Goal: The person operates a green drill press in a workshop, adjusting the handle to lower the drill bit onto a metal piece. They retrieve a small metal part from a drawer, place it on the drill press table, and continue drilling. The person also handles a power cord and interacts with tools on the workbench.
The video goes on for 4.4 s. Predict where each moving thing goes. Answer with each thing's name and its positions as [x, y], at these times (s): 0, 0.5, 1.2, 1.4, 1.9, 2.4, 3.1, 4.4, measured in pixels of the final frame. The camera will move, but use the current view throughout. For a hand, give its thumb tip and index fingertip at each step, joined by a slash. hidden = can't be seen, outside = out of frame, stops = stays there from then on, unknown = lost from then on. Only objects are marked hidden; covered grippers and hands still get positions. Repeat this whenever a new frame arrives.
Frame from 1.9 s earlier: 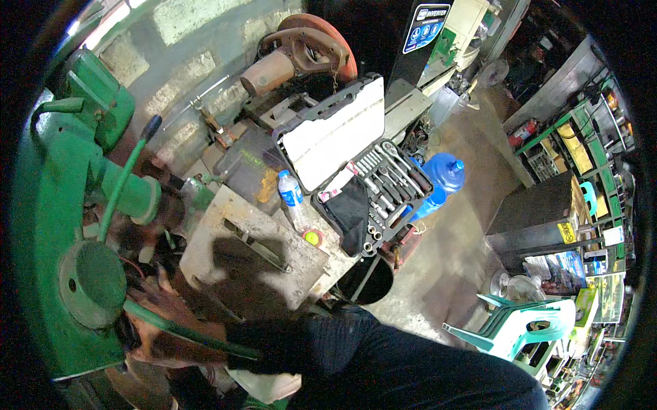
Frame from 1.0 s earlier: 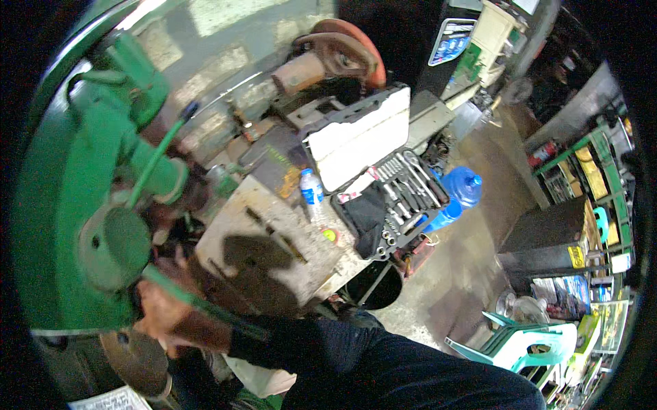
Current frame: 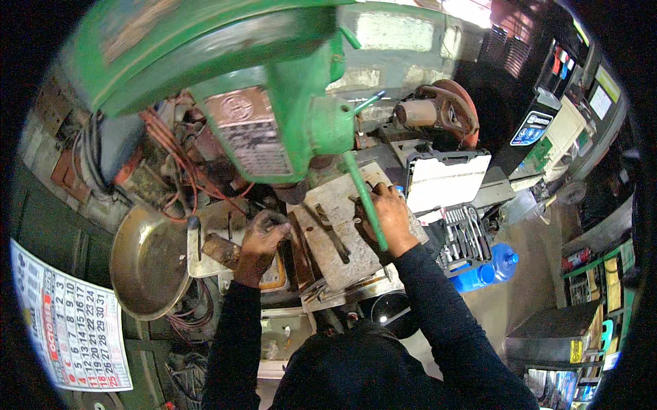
metal chuck key: hidden hidden hidden hidden hidden [404, 348] [428, 370] [398, 372]
short dark drill bit: hidden [312, 204] [311, 201] [311, 202] [303, 301] [301, 346] hidden [319, 276]
left hand: [283, 225]/[283, 222] [301, 203]/[292, 197] [277, 191]/[283, 174] [290, 188]/[290, 165] [265, 213]/[268, 201] [306, 348]/[305, 346] [329, 308]/[323, 293] [320, 281]/[314, 274]
right hand: [365, 210]/[370, 200] [306, 202]/[303, 195] [311, 202]/[305, 189] [311, 201]/[304, 186] [341, 224]/[341, 214] [401, 352]/[396, 344] [424, 373]/[425, 373] [395, 374]/[392, 367]

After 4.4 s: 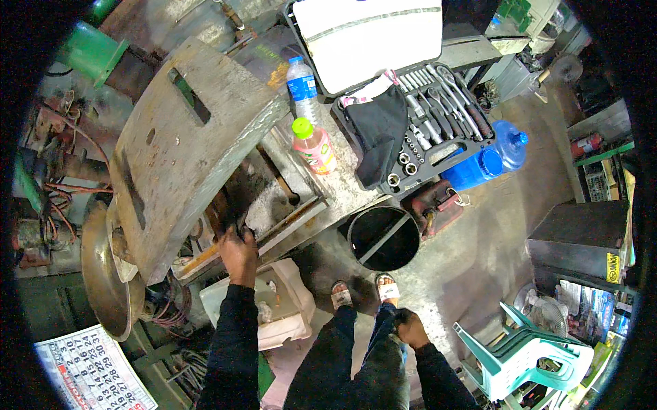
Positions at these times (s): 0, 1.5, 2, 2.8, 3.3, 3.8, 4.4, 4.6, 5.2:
wide gray tool drawer: [513, 45] [513, 45] [513, 45] [505, 49] [514, 47] [514, 51] [516, 59] stops
metal chuck key: [398, 320] [566, 241] [566, 126] [541, 77] [525, 54] [534, 64] [545, 81] stops
left hand: [244, 232]/[235, 225] [538, 209]/[532, 195] [522, 86]/[517, 88] [473, 65]/[468, 65] [481, 64]/[476, 56] [484, 72]/[479, 69] [496, 81]/[489, 78] [505, 84]/[497, 83] [513, 82]/[503, 84]
right hand: [395, 323]/[390, 313] [567, 236]/[564, 236] [565, 124]/[562, 126] [523, 64]/[520, 55] [529, 59]/[526, 57] [534, 65]/[532, 59] [541, 76]/[538, 73] [541, 86]/[538, 76] [541, 84]/[539, 76]

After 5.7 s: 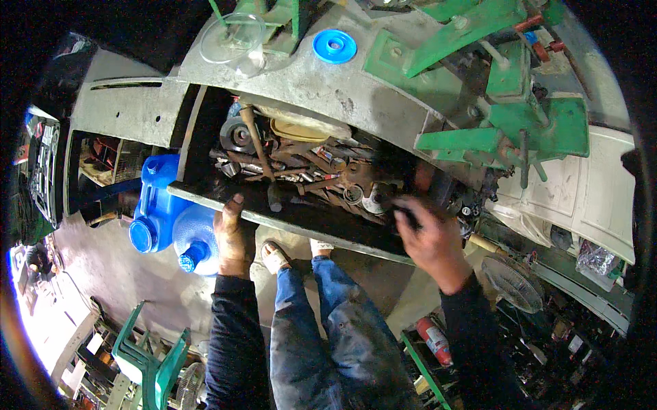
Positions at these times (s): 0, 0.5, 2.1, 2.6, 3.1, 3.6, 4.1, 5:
wide gray tool drawer: [306, 182] [312, 183] [258, 181] [264, 174] [275, 175] [273, 168] [269, 187] [272, 189]
metal chuck key: [407, 217] hidden hidden [308, 181] [319, 185] [334, 199] hidden hidden
left hand: [235, 197]/[245, 199] [230, 195]/[244, 190] [249, 198]/[251, 189] [254, 196]/[248, 182] [250, 197]/[246, 186] [242, 202]/[245, 199] [260, 205]/[247, 188] [252, 201]/[245, 181]
right hand: [402, 218]/[403, 199] [378, 182]/[361, 162] [268, 187]/[271, 184] [279, 147]/[269, 149] [302, 151]/[286, 151] [331, 207]/[327, 194] [278, 184]/[263, 177] [269, 180]/[262, 174]

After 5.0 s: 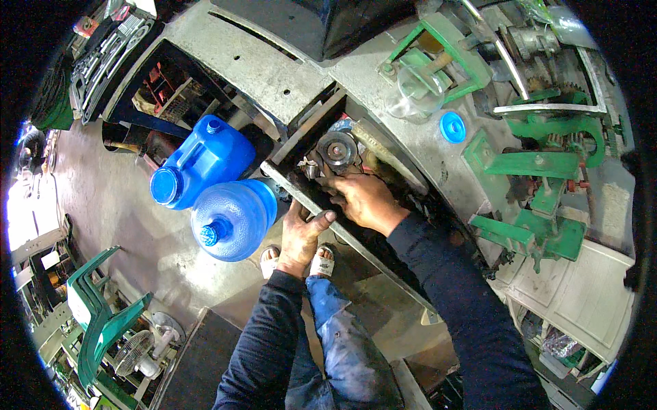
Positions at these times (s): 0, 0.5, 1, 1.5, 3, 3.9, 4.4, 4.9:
wide gray tool drawer: [361, 210] [360, 206] [374, 201] stops
metal chuck key: hidden [389, 208] [395, 227] [386, 251] [401, 401] [420, 403] hidden hidden
long rusty drill bit: hidden [358, 195] [368, 202] [356, 224] [378, 366] [328, 401] [95, 263] [34, 298]
left hand: [332, 212]/[319, 189] [332, 211]/[315, 190] [304, 209]/[291, 194] [345, 252]/[336, 230] outside/[342, 356] outside/[239, 402] [77, 302]/[79, 283] [48, 284]/[45, 269]
right hand: [339, 198]/[334, 190] [377, 189]/[379, 157] [396, 190]/[393, 172] [389, 205]/[379, 190] [434, 359]/[391, 367] [453, 392]/[407, 354] [387, 192]/[388, 176] unknown

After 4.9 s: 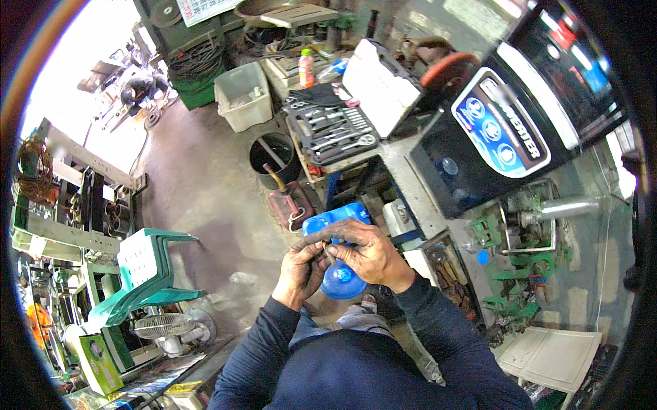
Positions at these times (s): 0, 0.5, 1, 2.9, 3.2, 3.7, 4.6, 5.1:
metal chuck key: hidden hidden [185, 121] [214, 203] [275, 321] [390, 358] hidden hidden
long rusty drill bit: [326, 244] [210, 213] [180, 142] [224, 205] [262, 284] [383, 300] [411, 303] [392, 312]
left hand: [315, 243]/[320, 235] [211, 212]/[217, 208] [177, 140]/[183, 143] [217, 202]/[225, 204] [255, 285]/[258, 292] [382, 301]/[383, 305] [414, 303]/[410, 308] [396, 314]/[395, 314]
right hand: [334, 247]/[323, 234] [203, 210]/[199, 202] [178, 125]/[180, 122] [212, 191]/[221, 195] [267, 310]/[278, 317] [384, 355]/[391, 353] [443, 301]/[443, 298] [422, 283]/[423, 284]

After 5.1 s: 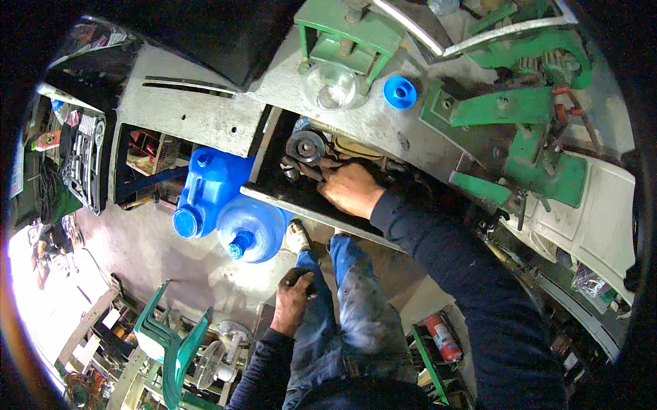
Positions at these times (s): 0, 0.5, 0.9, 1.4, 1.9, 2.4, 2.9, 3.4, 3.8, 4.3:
metal chuck key: hidden [372, 212] [277, 302] [164, 396] [89, 339] [40, 277] hidden hidden hidden hidden
long rusty drill bit: [304, 277] [320, 181] [280, 293] hidden hidden hidden hidden hidden hidden hidden
brown steel drill bit: hidden [352, 183] [310, 260] [144, 385] [76, 335] [39, 281] hidden hidden hidden hidden
left hand: [310, 277]/[314, 273] [321, 208]/[312, 193] [304, 307]/[292, 274] [127, 380]/[128, 370] [69, 336]/[72, 336] [37, 284]/[39, 282] [24, 234]/[23, 227] [20, 199]/[23, 194] unknown
right hand: [329, 194]/[333, 193] [366, 194]/[359, 190] [316, 266]/[302, 251] [158, 396]/[140, 375] [74, 327]/[74, 322] [42, 286]/[42, 278] unknown

